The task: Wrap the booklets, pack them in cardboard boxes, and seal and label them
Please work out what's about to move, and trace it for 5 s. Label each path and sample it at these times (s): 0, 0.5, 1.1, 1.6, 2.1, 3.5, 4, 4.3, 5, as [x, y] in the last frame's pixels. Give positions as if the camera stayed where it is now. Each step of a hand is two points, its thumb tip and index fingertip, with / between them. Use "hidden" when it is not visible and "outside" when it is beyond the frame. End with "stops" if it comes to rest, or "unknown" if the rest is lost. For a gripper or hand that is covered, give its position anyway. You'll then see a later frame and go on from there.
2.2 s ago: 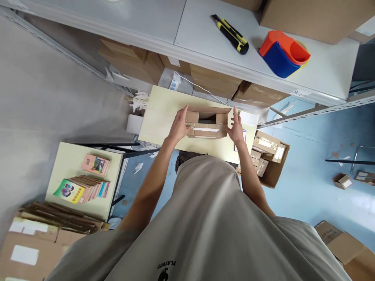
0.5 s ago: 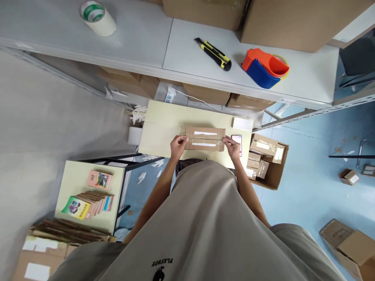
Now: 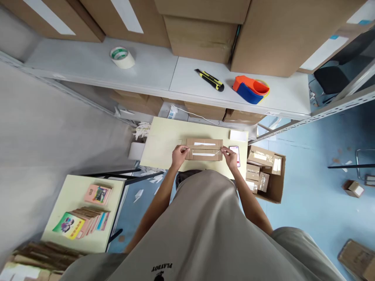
orange and blue tape dispenser: [251, 89] [248, 88] [216, 140] [207, 147] [198, 154] [196, 147] [212, 148] [216, 150] [205, 153]
left hand: [189, 148]/[187, 148] [218, 118]/[219, 116] [209, 151]/[207, 148] [192, 147]/[197, 146] [188, 146]/[189, 150] [196, 154]/[194, 144] [196, 154]/[197, 147] [197, 155]/[195, 144] [187, 146]/[186, 148]
right hand: [221, 149]/[220, 149] [243, 95]/[251, 86] [211, 148]/[213, 140] unknown

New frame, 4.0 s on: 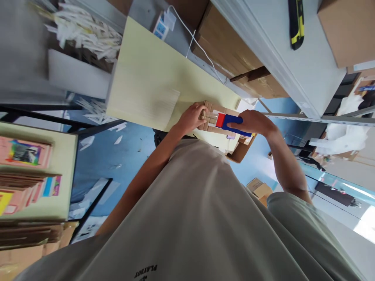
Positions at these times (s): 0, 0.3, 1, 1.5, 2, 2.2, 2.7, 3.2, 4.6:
small brown cardboard box: [217, 119] [216, 120] [209, 119] [210, 121] [208, 120] [207, 120] [236, 130] [236, 130] [218, 124]
orange and blue tape dispenser: [232, 123] [228, 124] [219, 125] [252, 139] [233, 135] [231, 133] [257, 119] [321, 62] [313, 73]
left hand: [202, 121]/[206, 113] [203, 123]/[205, 108] [194, 108]/[192, 109] [193, 108]/[191, 108] [192, 108]/[190, 108] [192, 109]/[189, 108] [245, 117]/[243, 109] [315, 112]/[330, 91] [195, 112]/[191, 110]
right hand: [224, 125]/[239, 128] [222, 126]/[230, 125] [211, 129]/[219, 122] [245, 138]/[254, 146] [232, 136]/[236, 135] [231, 136]/[233, 135] [255, 125]/[257, 124] [323, 66]/[316, 58] [231, 127]/[225, 126]

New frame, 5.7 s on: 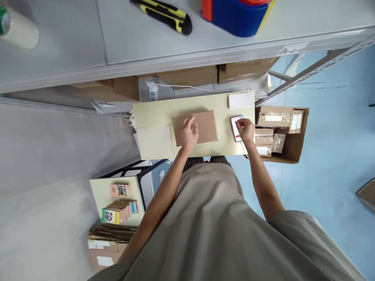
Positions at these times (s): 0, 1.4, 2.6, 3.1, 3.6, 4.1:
white label with yellow corner: [241, 100] [246, 97] [247, 113] [190, 132] [163, 142] [124, 156]
left hand: [195, 124]/[196, 117] [240, 104]/[241, 102] [229, 124]/[231, 114] [185, 149]/[186, 149] [166, 156]/[164, 156] [130, 158]/[133, 158]
right hand: [237, 122]/[236, 122] [242, 95]/[244, 95] [257, 111]/[253, 120] [206, 116]/[209, 125] [179, 124]/[189, 130] [136, 144]/[149, 144]

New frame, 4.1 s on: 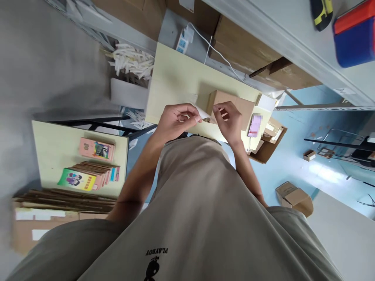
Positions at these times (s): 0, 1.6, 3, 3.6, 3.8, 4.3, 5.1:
white label with yellow corner: [204, 113] [201, 110] [244, 124] [242, 125] [235, 123] [230, 112] [229, 113]
left hand: [201, 118]/[196, 119] [116, 43]/[104, 42] [244, 124]/[231, 128] [241, 126]/[229, 128] [228, 119]/[218, 123] [218, 109]/[218, 111] [216, 110]/[217, 113]
right hand: [211, 106]/[212, 110] [213, 115]/[212, 121] [248, 124]/[241, 127] [247, 125]/[241, 129] [243, 123]/[240, 128] [239, 114]/[237, 118] [235, 118]/[236, 119]

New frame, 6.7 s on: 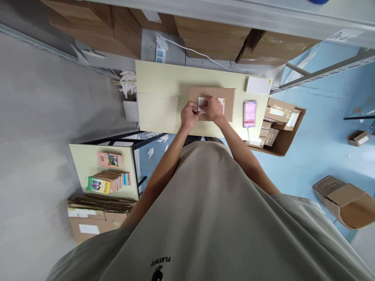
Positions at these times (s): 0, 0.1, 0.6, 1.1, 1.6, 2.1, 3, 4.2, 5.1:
small brown cardboard box: [212, 103] [212, 103] [212, 103] [212, 103] [212, 103] [213, 119] [226, 157] [288, 150] [279, 143]
left hand: [198, 113]/[197, 108] [198, 114]/[198, 107] [197, 113]/[198, 107] [197, 112]/[198, 108] [184, 122]/[184, 112] [193, 117]/[193, 122] [210, 156]/[209, 155] [310, 149]/[308, 146] [264, 169]/[263, 162]
right hand: [202, 106]/[202, 107] [203, 110]/[203, 111] [202, 111]/[203, 113] [216, 113]/[216, 113] [236, 118]/[236, 116] [237, 123]/[235, 116] [252, 169]/[248, 163] [297, 169]/[292, 168] [292, 159]/[282, 161]

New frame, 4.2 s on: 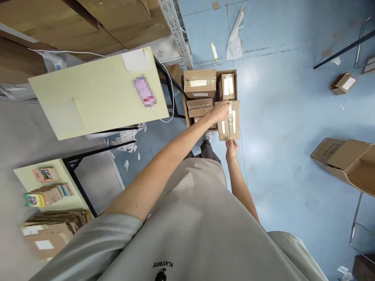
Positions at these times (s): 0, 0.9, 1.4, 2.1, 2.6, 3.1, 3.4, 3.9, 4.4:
small brown cardboard box: [229, 120] [221, 117] stops
yellow and green booklet: [35, 200] [35, 200] [35, 200] [35, 200] [35, 204] [32, 210] [13, 207] outside outside
left hand: [230, 109]/[232, 106] [152, 145]/[155, 138] [39, 188]/[54, 175] outside/[9, 208] [36, 206]/[41, 208] [28, 216]/[34, 212] [3, 216]/[2, 209] outside/[6, 181] outside/[3, 142]
right hand: [229, 137]/[228, 138] [158, 122]/[169, 130] [27, 177]/[63, 170] outside [26, 201]/[31, 197] [33, 199]/[32, 196] [7, 208]/[2, 206] outside outside

